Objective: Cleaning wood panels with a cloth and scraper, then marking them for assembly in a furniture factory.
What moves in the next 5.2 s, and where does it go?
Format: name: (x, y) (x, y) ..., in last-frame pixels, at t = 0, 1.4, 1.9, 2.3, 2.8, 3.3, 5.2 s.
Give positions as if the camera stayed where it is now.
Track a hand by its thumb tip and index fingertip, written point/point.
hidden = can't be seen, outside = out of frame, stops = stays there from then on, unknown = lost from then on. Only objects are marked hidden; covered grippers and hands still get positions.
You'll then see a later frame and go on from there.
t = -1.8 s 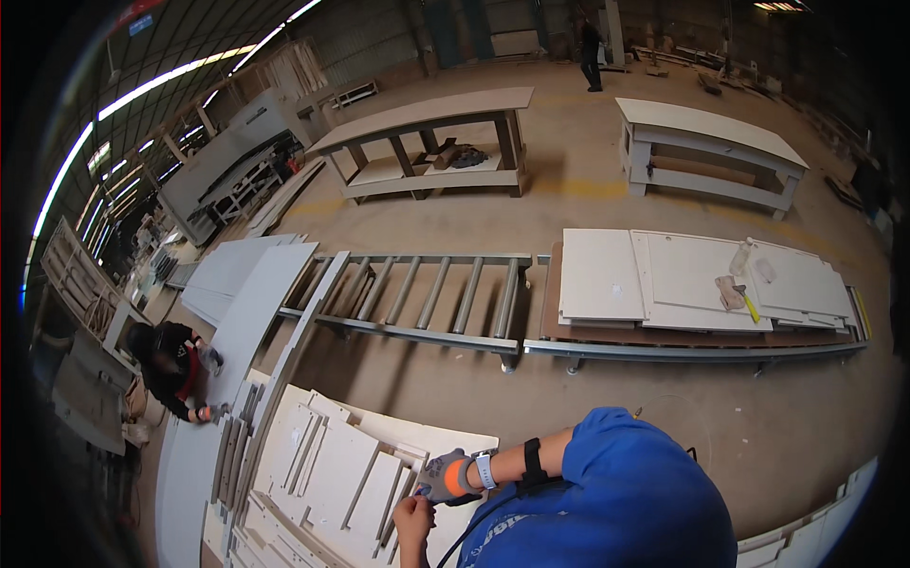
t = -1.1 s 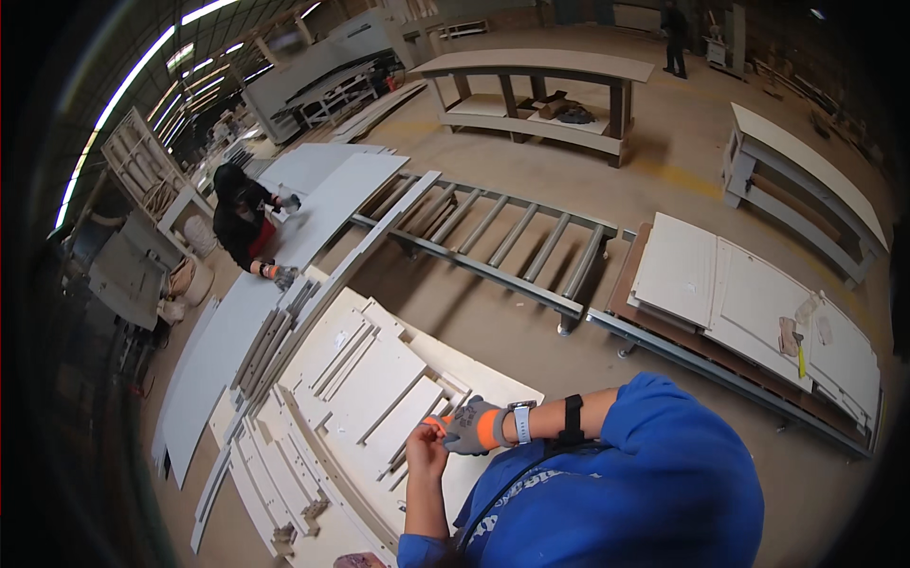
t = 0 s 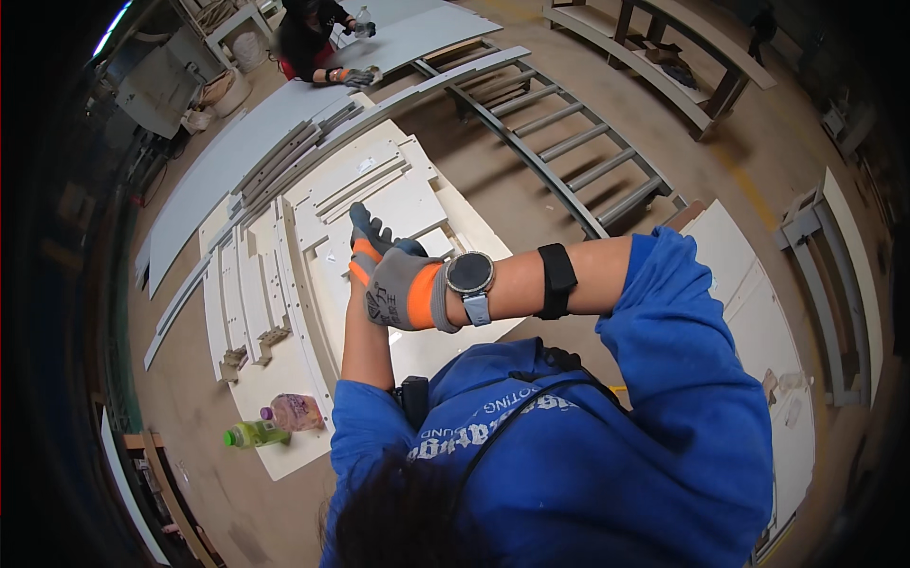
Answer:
flat dark metal blade: hidden (372, 369) (388, 375) (402, 398) (397, 367) (678, 296) hidden
white wax crayon stick: hidden (375, 363) (376, 359) (383, 355) (407, 307) hidden (802, 484)
left hand: (362, 213)/(373, 218) (389, 395)/(414, 411) (410, 391)/(419, 419) (413, 406)/(423, 418) (401, 387)/(402, 385) (647, 311)/(646, 319) (798, 484)/(792, 488)
right hand: (409, 305)/(407, 298) (401, 374)/(393, 355) (385, 372)/(401, 361) (388, 371)/(398, 366) (410, 329)/(428, 338) (630, 317)/(622, 327) outside

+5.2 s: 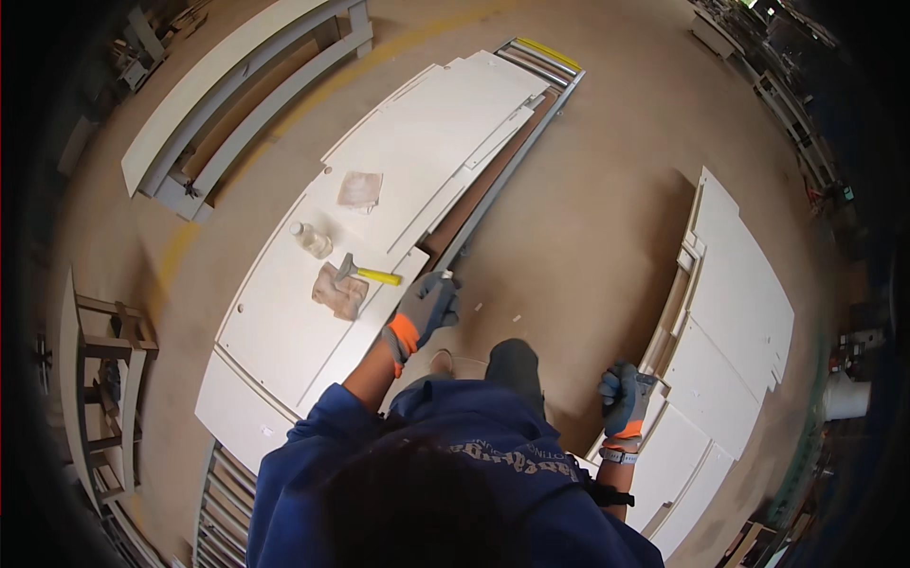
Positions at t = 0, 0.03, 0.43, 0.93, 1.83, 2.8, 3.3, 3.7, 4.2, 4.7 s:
flat dark metal blade: hidden hidden hidden (631, 57) (494, 14) (408, 73) (389, 74) (389, 78) (373, 82) (356, 111)
white wax crayon stick: (446, 275) (452, 268) (447, 205) (486, 141) (456, 108) (414, 113) (406, 113) (407, 113) (388, 127) (376, 168)
left hand: (448, 282)/(459, 286) (454, 275)/(464, 279) (452, 210)/(455, 214) (488, 144)/(490, 149) (457, 106)/(460, 115) (419, 117)/(412, 116) (417, 121)/(401, 114) (418, 119)/(401, 113) (394, 127)/(387, 132) (382, 162)/(378, 174)
right hand: (628, 366)/(615, 363) (631, 359)/(617, 357) (652, 220)/(635, 233) (624, 78)/(606, 86) (494, 37)/(489, 47) (426, 90)/(424, 97) (414, 95)/(407, 95) (413, 99)/(405, 98) (396, 98)/(390, 97) (359, 119)/(360, 125)

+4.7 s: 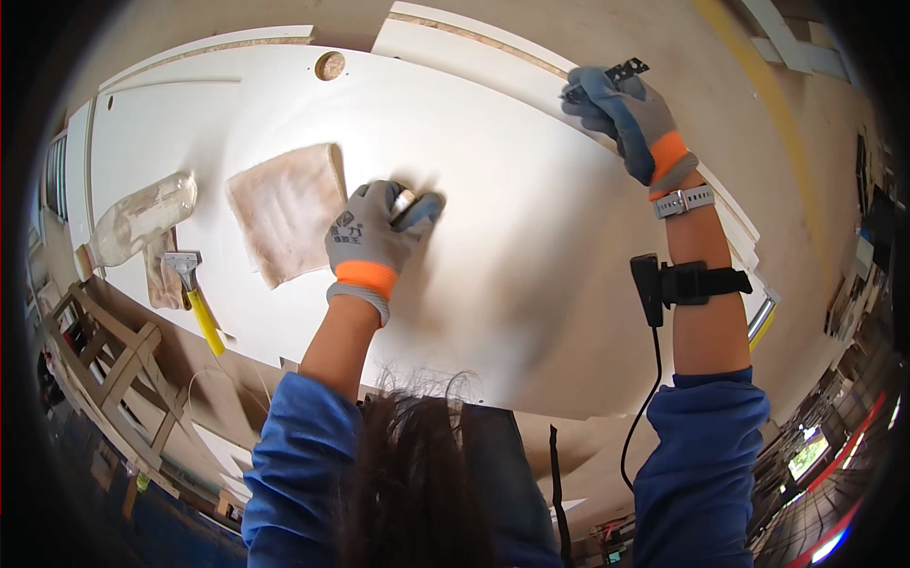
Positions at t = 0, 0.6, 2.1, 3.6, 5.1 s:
flat dark metal blade: (606, 81) (586, 92) (593, 91) (591, 88) (665, 129)
white wax crayon stick: (404, 202) (409, 221) (407, 220) (409, 218) (515, 232)
left hand: (436, 206)/(399, 204) (426, 215)/(401, 211) (427, 216)/(400, 208) (426, 215)/(399, 209) (513, 221)/(505, 222)
right hand: (595, 77)/(577, 78) (575, 99)/(566, 95) (579, 92)/(567, 92) (581, 83)/(569, 86) (659, 131)/(641, 128)

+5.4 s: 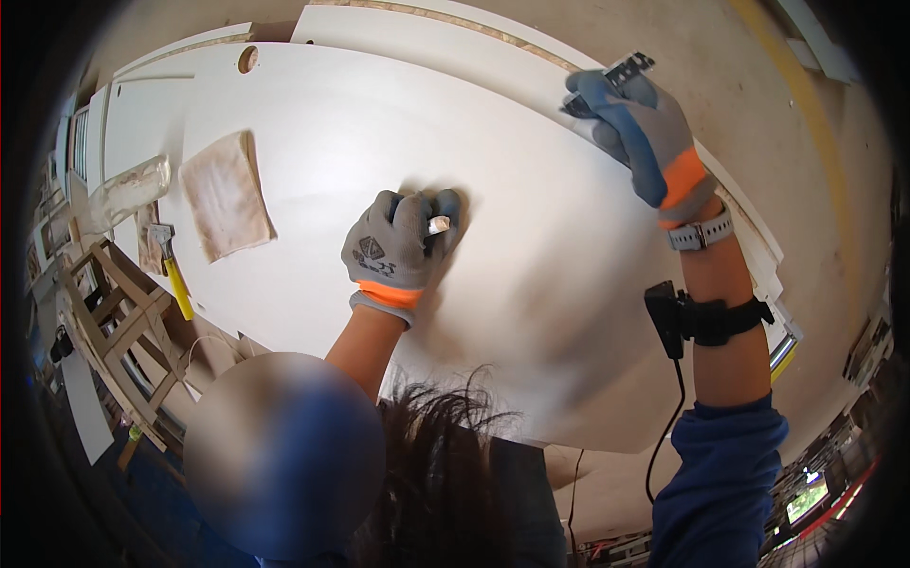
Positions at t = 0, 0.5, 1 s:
flat dark metal blade: (609, 84) (634, 95) (622, 101)
right hand: (589, 77)/(573, 83) (617, 100)/(601, 99) (609, 105)/(598, 107)

